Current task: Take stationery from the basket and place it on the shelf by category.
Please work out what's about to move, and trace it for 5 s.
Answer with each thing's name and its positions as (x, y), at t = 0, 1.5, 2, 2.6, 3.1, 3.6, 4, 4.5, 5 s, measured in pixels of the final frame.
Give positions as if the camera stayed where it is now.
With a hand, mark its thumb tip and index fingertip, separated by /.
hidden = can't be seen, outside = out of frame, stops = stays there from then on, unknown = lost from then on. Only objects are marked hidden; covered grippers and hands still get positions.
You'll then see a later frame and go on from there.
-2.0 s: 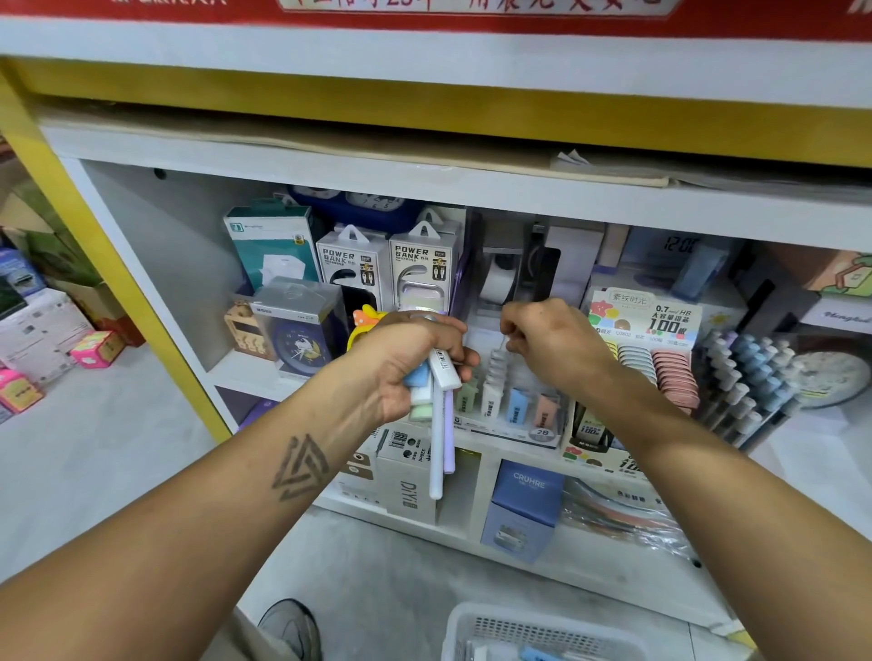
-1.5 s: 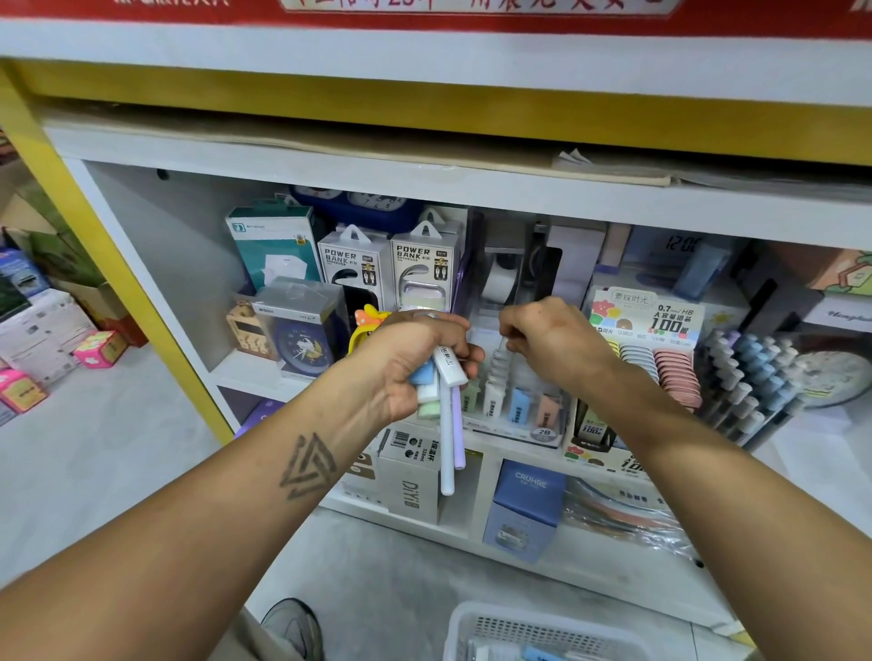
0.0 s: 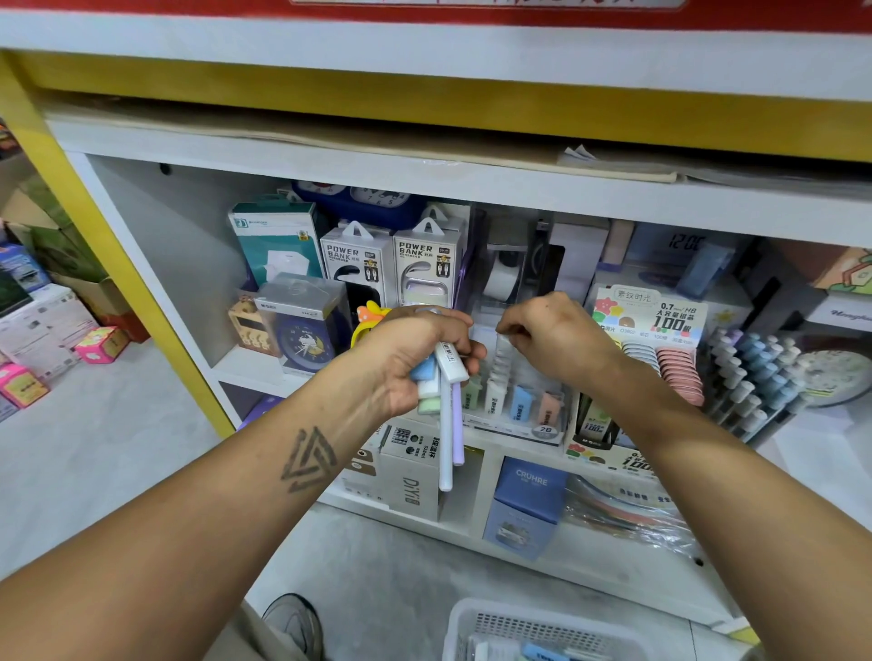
purple mechanical pencil: (458, 418) (509, 379) (550, 351) (773, 365) (809, 370) (764, 360) (757, 356) hidden hidden
white mechanical pencil: (446, 433) (492, 397) (526, 397) (619, 445) (673, 474) (649, 463) (647, 467) (639, 460) (565, 407)
green pencil lead case: hidden hidden hidden hidden (683, 396) (660, 382) (658, 383) (647, 373) (556, 348)
blue pencil lead case: (424, 368) (449, 356) (482, 353) (580, 384) (634, 413) (614, 401) (611, 402) (600, 394) (504, 358)
left hand: (460, 358)/(472, 332) (480, 335)/(483, 323) (525, 336)/(519, 308) (643, 375)/(634, 338) (713, 405)/(690, 359) (680, 393)/(673, 350) (673, 392)/(672, 352) (660, 382)/(660, 342) (534, 329)/(519, 294)
right hand: (520, 329)/(510, 335) (496, 374)/(493, 352) (548, 372)/(541, 326) (794, 313)/(801, 297) (804, 346)/(825, 348) (759, 353)/(763, 350) (751, 349)/(761, 342) (772, 327)/(737, 320) (553, 393)/(561, 362)

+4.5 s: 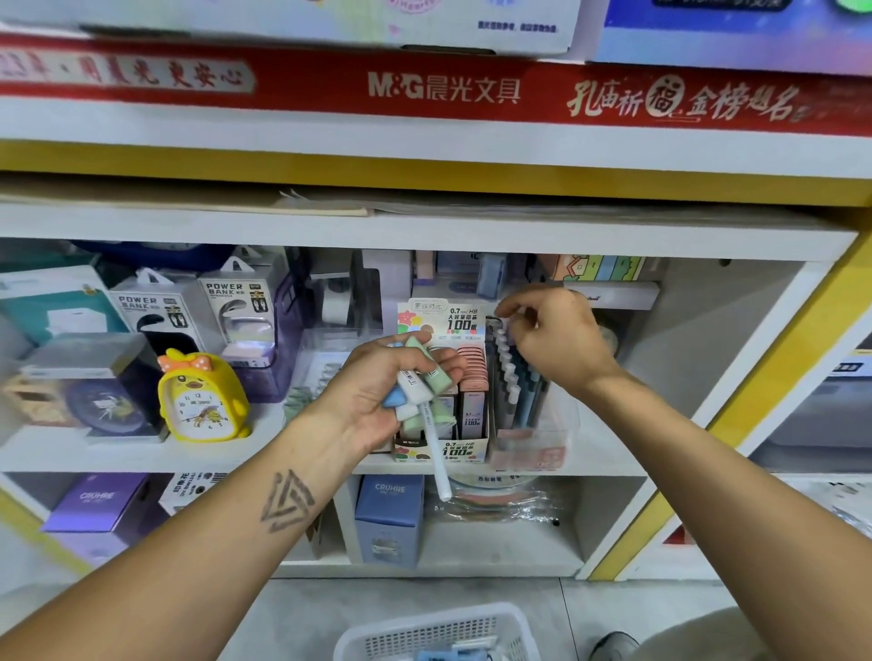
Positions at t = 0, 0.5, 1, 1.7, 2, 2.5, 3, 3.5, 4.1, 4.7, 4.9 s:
white mechanical pencil: (433, 447) (365, 414) (321, 387) (505, 375) (564, 365) (557, 396) (543, 404) hidden hidden hidden hidden
green pencil lead case: (431, 371) (357, 362) (278, 354) (392, 358) (451, 373) (465, 381) (466, 382) (411, 377) (339, 357) (315, 343) (320, 348)
blue pencil lead case: (395, 397) (311, 380) (244, 377) (355, 388) (417, 401) (431, 407) (431, 409) (368, 400) (261, 392) (199, 393) (196, 390)
left hand: (438, 376)/(440, 341) (332, 349)/(320, 318) (271, 343)/(265, 327) (405, 358)/(406, 332) (463, 374)/(459, 345) (477, 383)/(477, 354) (479, 387)/(477, 356) (414, 375)/(428, 349) (302, 365)/(314, 342) (243, 343)/(233, 345) (240, 344)/(229, 346)
right hand: (519, 315)/(497, 314) (338, 405)/(350, 375) (321, 404)/(294, 315) (520, 302)/(524, 302) (585, 317)/(594, 314) (567, 362)/(577, 361) (549, 378)/(546, 380) (412, 373)/(406, 344) (346, 337)/(346, 322) (320, 326)/(322, 323) (332, 332)/(320, 329)

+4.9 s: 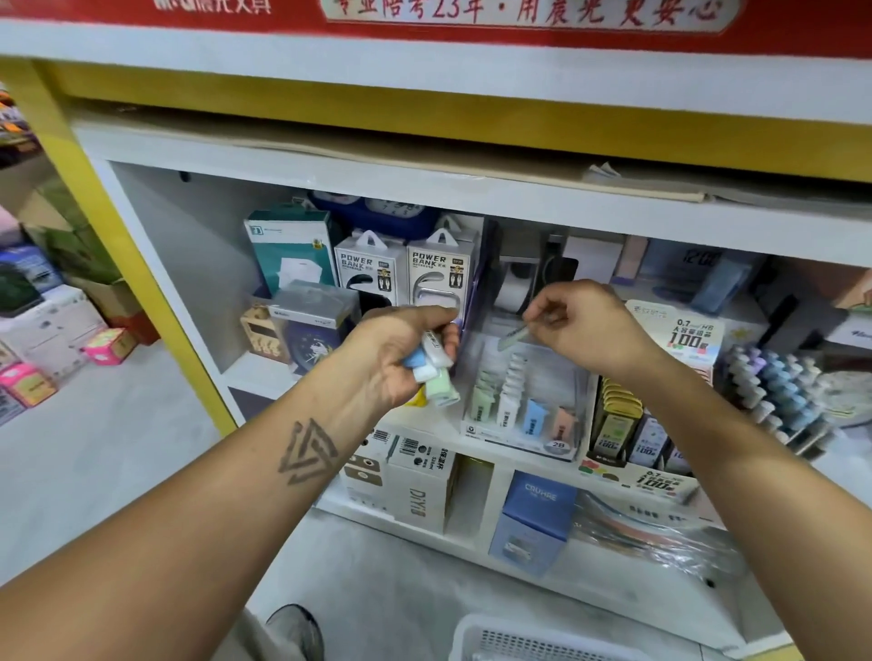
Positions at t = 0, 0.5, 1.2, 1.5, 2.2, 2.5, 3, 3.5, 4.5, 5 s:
green pencil lead case: (515, 337) (494, 360) (490, 373) stops
green pencil lead case: hidden hidden hidden hidden (516, 308) (497, 307) (515, 331) (507, 325) (490, 359) hidden
green pencil lead case: hidden hidden hidden hidden (501, 323) (486, 336) (472, 342) (453, 340) (452, 346) (462, 323)
blue pencil lead case: (416, 358) (421, 364) (428, 361) (438, 350) (430, 356) (448, 370) (430, 371) (419, 370) (417, 374) (427, 367)
left hand: (458, 321)/(453, 322) (463, 314)/(454, 329) (454, 326)/(457, 336) (446, 304)/(459, 310) (444, 301)/(447, 308) (503, 317)/(481, 313) (481, 323)/(456, 310) (462, 323)/(447, 318) (461, 330)/(441, 321) (467, 310)/(455, 305)
right hand: (537, 323)/(526, 318) (514, 352)/(490, 343) (502, 362)/(490, 364) (474, 330)/(476, 342) (518, 337)/(513, 322) (498, 346)/(497, 335) (517, 335)/(502, 304) (515, 316)/(513, 300) (510, 357)/(491, 353) (473, 343)/(467, 333)

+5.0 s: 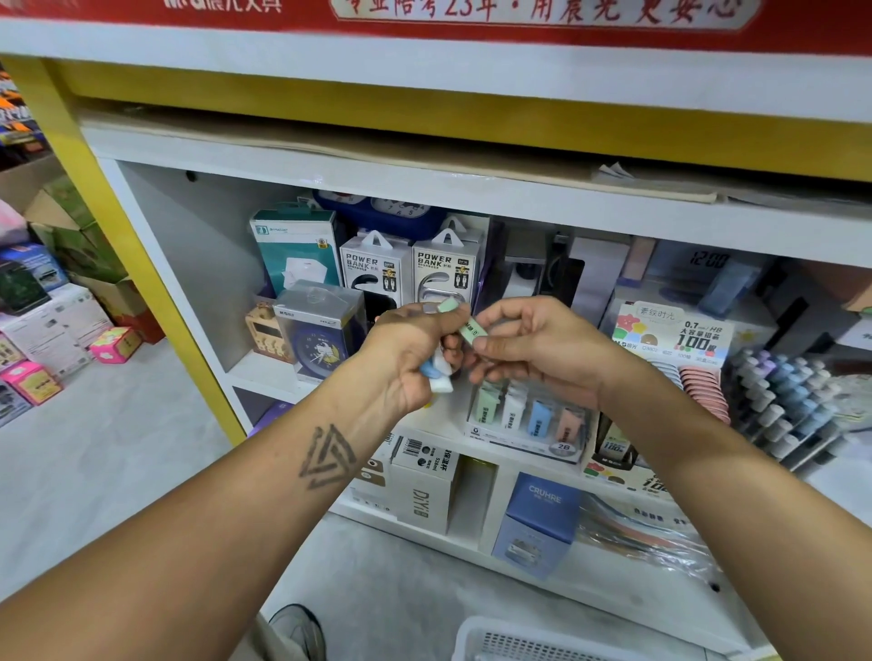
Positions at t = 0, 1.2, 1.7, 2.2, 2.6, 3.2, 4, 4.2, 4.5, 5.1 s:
green pencil lead case: (466, 324) (504, 345) (500, 349) (497, 352) (496, 355) (501, 358) hidden hidden hidden hidden
blue pencil lead case: (431, 368) (434, 365) (441, 371) (441, 371) (439, 369) (443, 369) (517, 340) (557, 313) (587, 330) (575, 362)
left hand: (472, 311)/(460, 306) (435, 352)/(456, 339) (447, 354)/(466, 342) (447, 352)/(464, 336) (448, 349)/(462, 335) (445, 353)/(461, 338) (529, 324)/(543, 317) (544, 347)/(557, 321) (498, 357)/(513, 331) (528, 393)/(527, 359)
right hand: (477, 345)/(471, 335) (519, 331)/(504, 322) (511, 341)/(495, 331) (505, 345)/(497, 345) (504, 350)/(495, 352) (515, 352)/(498, 350) (513, 365)/(522, 330) (541, 354)/(542, 290) (567, 317)/(568, 298) (580, 356)/(580, 350)

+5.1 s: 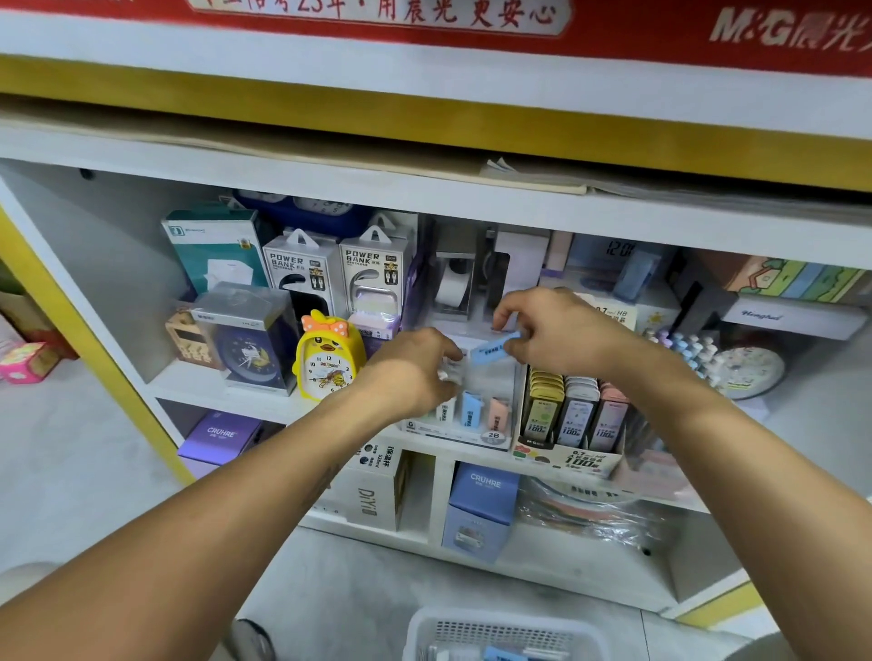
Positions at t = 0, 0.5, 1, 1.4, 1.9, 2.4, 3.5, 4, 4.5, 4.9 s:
blue pencil lead case: (493, 349) (479, 383) (475, 390) stops
white pencil lead case: hidden hidden hidden (455, 347) (472, 339) (484, 331) (469, 335) (458, 348) hidden hidden
white pencil lead case: hidden hidden hidden (446, 399) (410, 390) hidden (421, 374) (407, 359) (442, 341) (464, 329)
left hand: (456, 382)/(456, 350) (445, 394)/(457, 364) (447, 401)/(458, 369) (485, 387)/(488, 338) (444, 350)/(457, 346) (444, 345)/(442, 348) (407, 351)/(416, 324) (413, 339)/(415, 335) (423, 335)/(426, 309) (457, 395)/(454, 346)
right hand: (502, 343)/(501, 338) (494, 374)/(486, 371) (493, 375)/(463, 379) (448, 342)/(451, 344) (491, 323)/(487, 314) (508, 318)/(500, 306) (497, 325)/(480, 323) (481, 346)/(457, 338) (449, 308)/(452, 308) (489, 316)/(477, 308)

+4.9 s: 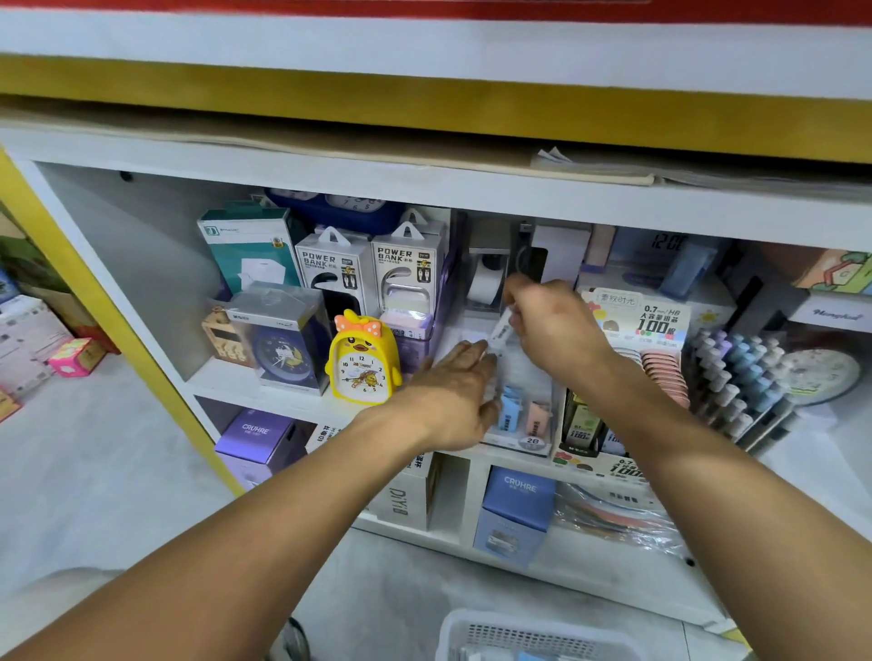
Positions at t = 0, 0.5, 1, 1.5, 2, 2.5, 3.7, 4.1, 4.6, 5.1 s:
left hand: (494, 398)/(490, 346) (492, 400)/(491, 347) (482, 414)/(497, 409) outside outside outside outside outside outside outside
right hand: (528, 315)/(516, 307) (523, 345)/(498, 332) (564, 399)/(537, 414) outside outside outside outside outside outside outside/(584, 659)

